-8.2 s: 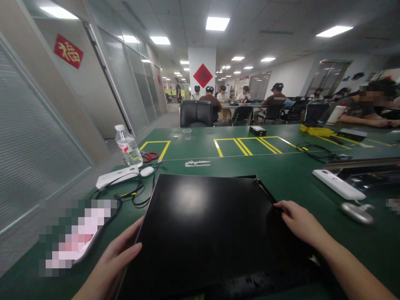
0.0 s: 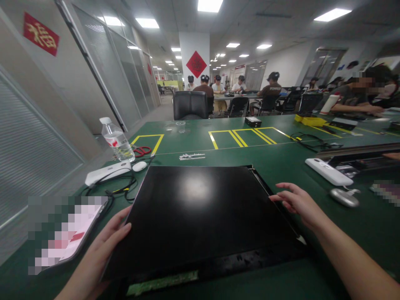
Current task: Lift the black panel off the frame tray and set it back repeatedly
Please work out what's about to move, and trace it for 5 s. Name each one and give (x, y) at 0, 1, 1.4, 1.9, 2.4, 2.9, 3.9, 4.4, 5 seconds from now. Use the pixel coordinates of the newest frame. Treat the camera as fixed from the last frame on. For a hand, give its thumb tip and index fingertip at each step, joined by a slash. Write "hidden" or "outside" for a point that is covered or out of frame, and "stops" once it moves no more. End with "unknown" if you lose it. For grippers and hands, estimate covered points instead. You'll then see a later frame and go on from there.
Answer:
flat black panel: (199, 212) (205, 213) stops
left hand: (135, 218)/(138, 203) (145, 224)/(143, 208) (147, 223)/(148, 207) (145, 222)/(149, 207) (148, 223)/(146, 206) (145, 223)/(147, 208) (148, 229)/(148, 205) (148, 229)/(148, 206) (144, 226)/(146, 207)
right hand: (276, 194)/(276, 186) (279, 195)/(276, 191) (275, 199)/(273, 197) (274, 199)/(272, 200) stops

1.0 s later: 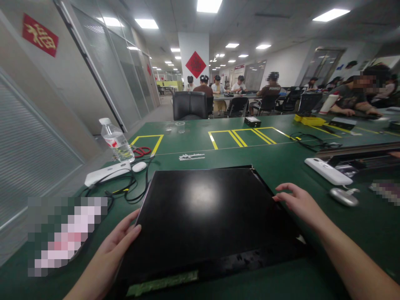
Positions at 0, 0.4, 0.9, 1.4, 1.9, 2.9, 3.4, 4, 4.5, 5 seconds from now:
left hand: (145, 225)/(143, 208) (147, 224)/(149, 207) (146, 223)/(149, 208) (148, 224)/(146, 207) (145, 224)/(147, 208) (148, 230)/(148, 206) (149, 230)/(148, 207) (144, 227)/(146, 208) (143, 230)/(149, 211) (147, 231)/(151, 214)
right hand: (279, 195)/(276, 191) (275, 199)/(273, 197) (274, 199)/(272, 200) (276, 198)/(274, 202) (275, 197)/(274, 201) (275, 197)/(275, 201) (275, 197)/(275, 201) (275, 197)/(274, 201) stops

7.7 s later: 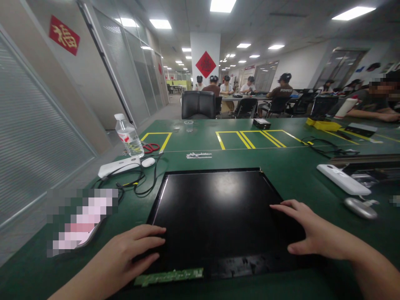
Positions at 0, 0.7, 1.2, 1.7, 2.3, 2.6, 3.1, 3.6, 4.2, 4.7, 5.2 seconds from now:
flat black panel: (216, 213) (216, 213) (216, 210) (214, 210) (214, 209) (214, 209) (215, 210) (215, 210) (213, 208) (214, 201) (217, 198)
left hand: (152, 253)/(167, 245) (147, 229)/(151, 218) (147, 219)/(150, 205) (152, 222)/(145, 205) (157, 227)/(143, 202) (150, 220)/(151, 205) (147, 220)/(154, 205) (148, 219)/(153, 206) (145, 229)/(152, 203) (140, 233)/(148, 205) unknown
right hand: (291, 244)/(271, 206) (289, 205)/(285, 204) (289, 206)/(286, 204) (288, 205)/(286, 204) (288, 205)/(286, 204) (289, 205)/(287, 204) (289, 206)/(287, 204) (288, 205)/(286, 204) (286, 203)/(284, 199) (284, 195)/(280, 192) (297, 189)/(289, 179)

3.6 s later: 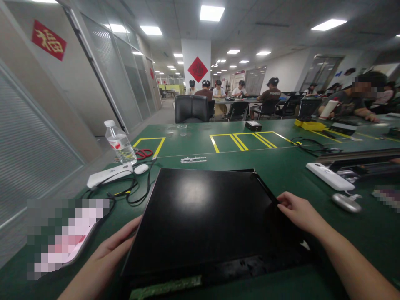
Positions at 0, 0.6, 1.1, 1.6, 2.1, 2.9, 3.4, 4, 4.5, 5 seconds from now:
flat black panel: (209, 214) (208, 212) (208, 206) (212, 202) (213, 201) (284, 172) (312, 174) (304, 172) (295, 171) (286, 171)
left hand: (140, 229)/(146, 215) (138, 240)/(145, 212) (133, 245)/(140, 214) unknown
right hand: (279, 205)/(278, 204) (278, 203)/(276, 199) (275, 195)/(272, 193) (286, 189)/(279, 179) (294, 193)/(280, 180) (320, 186)/(318, 178) (332, 186)/(359, 197) (317, 187)/(338, 189) (310, 188)/(328, 187) unknown

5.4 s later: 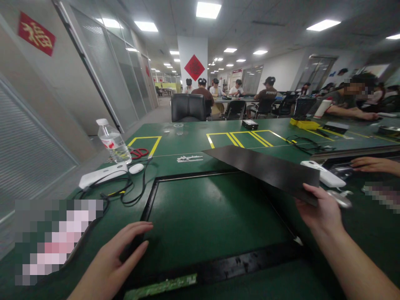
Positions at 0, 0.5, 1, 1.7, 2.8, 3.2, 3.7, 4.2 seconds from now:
flat black panel: (272, 168) (230, 180) (202, 213) (195, 217) (206, 217) stops
left hand: (146, 245)/(152, 231) (119, 220)/(137, 216) (120, 227)/(126, 209) (124, 226)/(124, 204) (145, 233)/(147, 214) (146, 231)/(150, 213) (146, 231)/(150, 212) (137, 232)/(143, 212)
right hand: (302, 186)/(308, 181) (298, 190)/(291, 175) (282, 199)/(268, 186) (274, 195)/(271, 189) (271, 201)/(271, 199) (270, 203)/(268, 203) (286, 200)/(278, 190) (280, 201)/(279, 202)

